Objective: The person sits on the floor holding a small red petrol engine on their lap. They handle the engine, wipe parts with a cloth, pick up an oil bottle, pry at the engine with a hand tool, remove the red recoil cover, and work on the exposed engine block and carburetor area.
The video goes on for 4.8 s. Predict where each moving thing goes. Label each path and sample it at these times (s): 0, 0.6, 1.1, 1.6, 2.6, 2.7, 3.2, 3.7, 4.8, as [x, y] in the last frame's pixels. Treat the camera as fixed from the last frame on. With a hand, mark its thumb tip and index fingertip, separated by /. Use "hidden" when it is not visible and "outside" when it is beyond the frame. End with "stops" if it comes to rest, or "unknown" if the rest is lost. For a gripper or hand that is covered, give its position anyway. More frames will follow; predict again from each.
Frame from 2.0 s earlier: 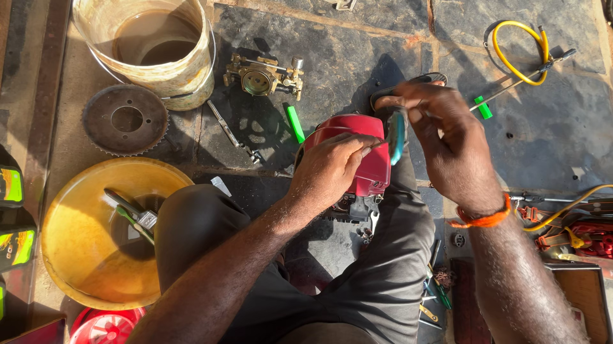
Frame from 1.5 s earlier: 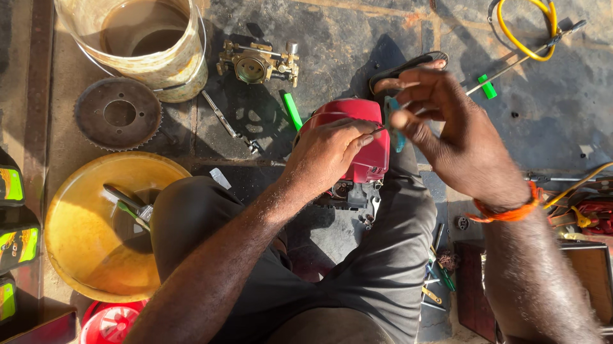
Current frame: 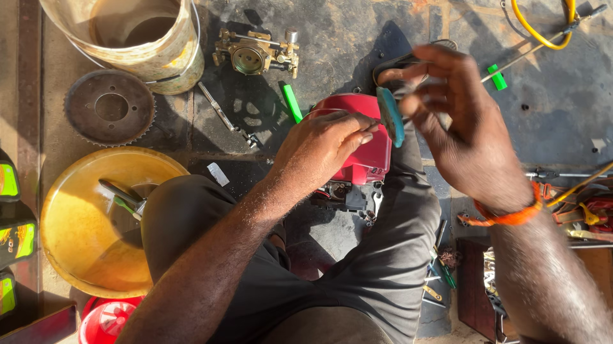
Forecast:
teal T-handle wrench: [389, 118] [396, 118] [383, 129] [396, 123] [396, 111] [397, 132] [393, 121] [391, 120] [396, 111]
red plastic engine cover: [354, 138] [357, 131] [351, 111] [352, 121] [354, 141] [354, 139] [357, 140] [357, 140] [358, 146]
left hand: [365, 137]/[371, 123] [366, 138]/[365, 125] [338, 100]/[336, 88] [363, 129]/[362, 106] [371, 133]/[374, 123] [371, 137]/[373, 127] [371, 136]/[373, 123] [371, 139]/[373, 126] [365, 140]/[351, 126]
right hand: [401, 121]/[398, 87] [406, 131]/[396, 99] [398, 131]/[397, 110] [410, 124]/[397, 93] [403, 129]/[402, 94] [401, 128]/[389, 113] [402, 135]/[406, 98] [401, 133]/[399, 117] [373, 126]/[370, 117]

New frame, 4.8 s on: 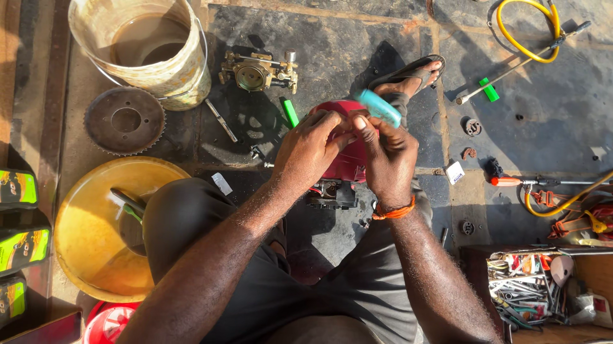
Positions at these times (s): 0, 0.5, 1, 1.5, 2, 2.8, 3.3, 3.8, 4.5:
teal T-handle wrench: [377, 110] [370, 110] [476, 198] hidden hidden hidden hidden hidden hidden
red plastic engine cover: [345, 143] [344, 143] [351, 142] [353, 143] [355, 144] [342, 139] [341, 138] [348, 129] [518, 71]
left hand: [351, 138]/[338, 125] [335, 145]/[335, 137] [338, 145]/[335, 138] [338, 140]/[328, 133] [334, 143]/[334, 130] [322, 142]/[296, 132] [335, 143]/[291, 133] [344, 135]/[296, 123] [511, 66]/[474, 56]
right hand: [357, 123]/[354, 116] [354, 127]/[353, 112] [457, 204]/[453, 207] [417, 244]/[420, 246] [415, 207]/[429, 204] [390, 136]/[370, 119] [392, 134]/[365, 119] [394, 126]/[374, 108] [467, 155]/[583, 62]

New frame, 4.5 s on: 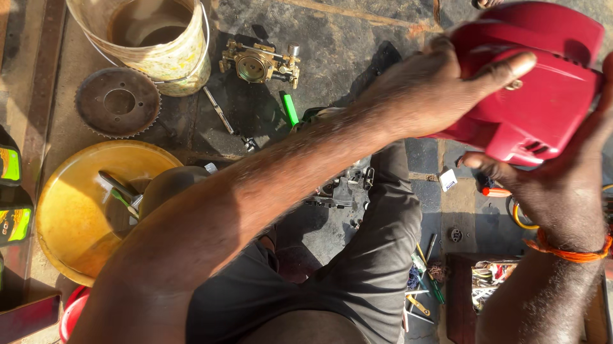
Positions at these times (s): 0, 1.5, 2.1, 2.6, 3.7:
red plastic engine cover: [525, 84] [435, 192] [428, 190] stops
small petrol engine block: [335, 172] [335, 172] [334, 160] [329, 158] [337, 143]
left hand: [518, 78]/[480, 65] [246, 150]/[225, 128] [323, 157]/[316, 138] [329, 149]/[320, 143] [339, 100]/[337, 99]
right hand: [466, 165]/[590, 80] [434, 200]/[456, 202] [359, 172]/[386, 144] [325, 173]/[364, 121] [349, 168]/[394, 126]

